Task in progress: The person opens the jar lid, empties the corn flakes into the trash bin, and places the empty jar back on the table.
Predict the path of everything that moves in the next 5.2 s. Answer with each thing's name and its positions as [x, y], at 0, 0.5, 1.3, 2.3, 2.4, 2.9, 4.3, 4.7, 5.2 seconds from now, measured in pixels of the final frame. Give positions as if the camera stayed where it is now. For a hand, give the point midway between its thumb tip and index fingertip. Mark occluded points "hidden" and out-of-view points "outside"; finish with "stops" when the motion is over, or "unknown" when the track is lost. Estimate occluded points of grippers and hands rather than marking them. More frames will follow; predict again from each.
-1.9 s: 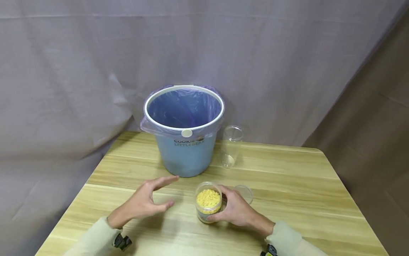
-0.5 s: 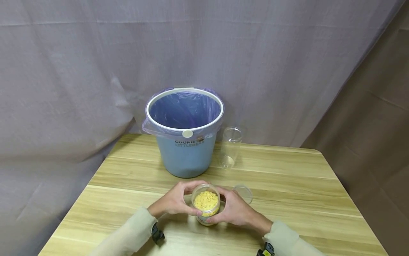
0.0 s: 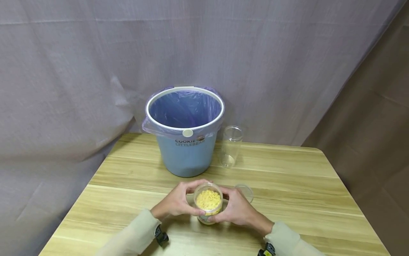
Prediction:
clear jar of yellow corn flakes: [208, 205] [210, 198] [211, 206] [209, 197] [209, 196] [208, 202] stops
clear round plastic jar lid: [208, 197] [210, 190] [211, 195] [208, 188] [209, 187] [208, 192] [205, 194] stops
left hand: [215, 196] [218, 190] [210, 188] [210, 188] [210, 187] [210, 189] [215, 197] stops
right hand: [213, 203] [215, 196] [216, 204] [215, 195] [215, 194] [215, 199] [213, 204] stops

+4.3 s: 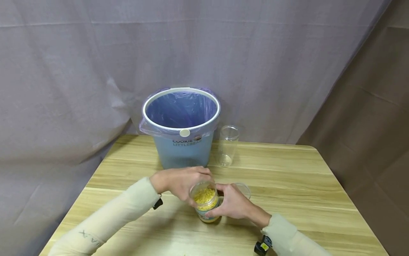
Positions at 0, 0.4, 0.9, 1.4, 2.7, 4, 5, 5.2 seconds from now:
clear jar of yellow corn flakes: [206, 203] [208, 204] [206, 204] [207, 205] [207, 204] [214, 200] [224, 198] [224, 198]
clear round plastic jar lid: [203, 193] [205, 192] [203, 194] [204, 193] [203, 193] [192, 182] [188, 200] [188, 201]
left hand: [213, 196] [213, 194] [213, 196] [212, 197] [214, 191] [201, 182] [196, 200] [196, 200]
right hand: [211, 203] [210, 202] [211, 203] [210, 203] [210, 204] [219, 196] [230, 196] [230, 195]

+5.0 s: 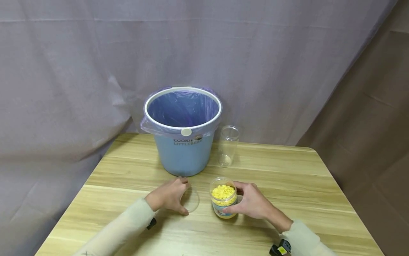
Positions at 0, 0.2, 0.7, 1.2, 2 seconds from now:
clear jar of yellow corn flakes: [224, 198] [224, 198] [232, 187] [244, 161] [240, 110]
left hand: [196, 200] [196, 199] [171, 179] [149, 131] [166, 110]
right hand: [230, 196] [230, 195] [237, 184] [250, 161] [247, 115]

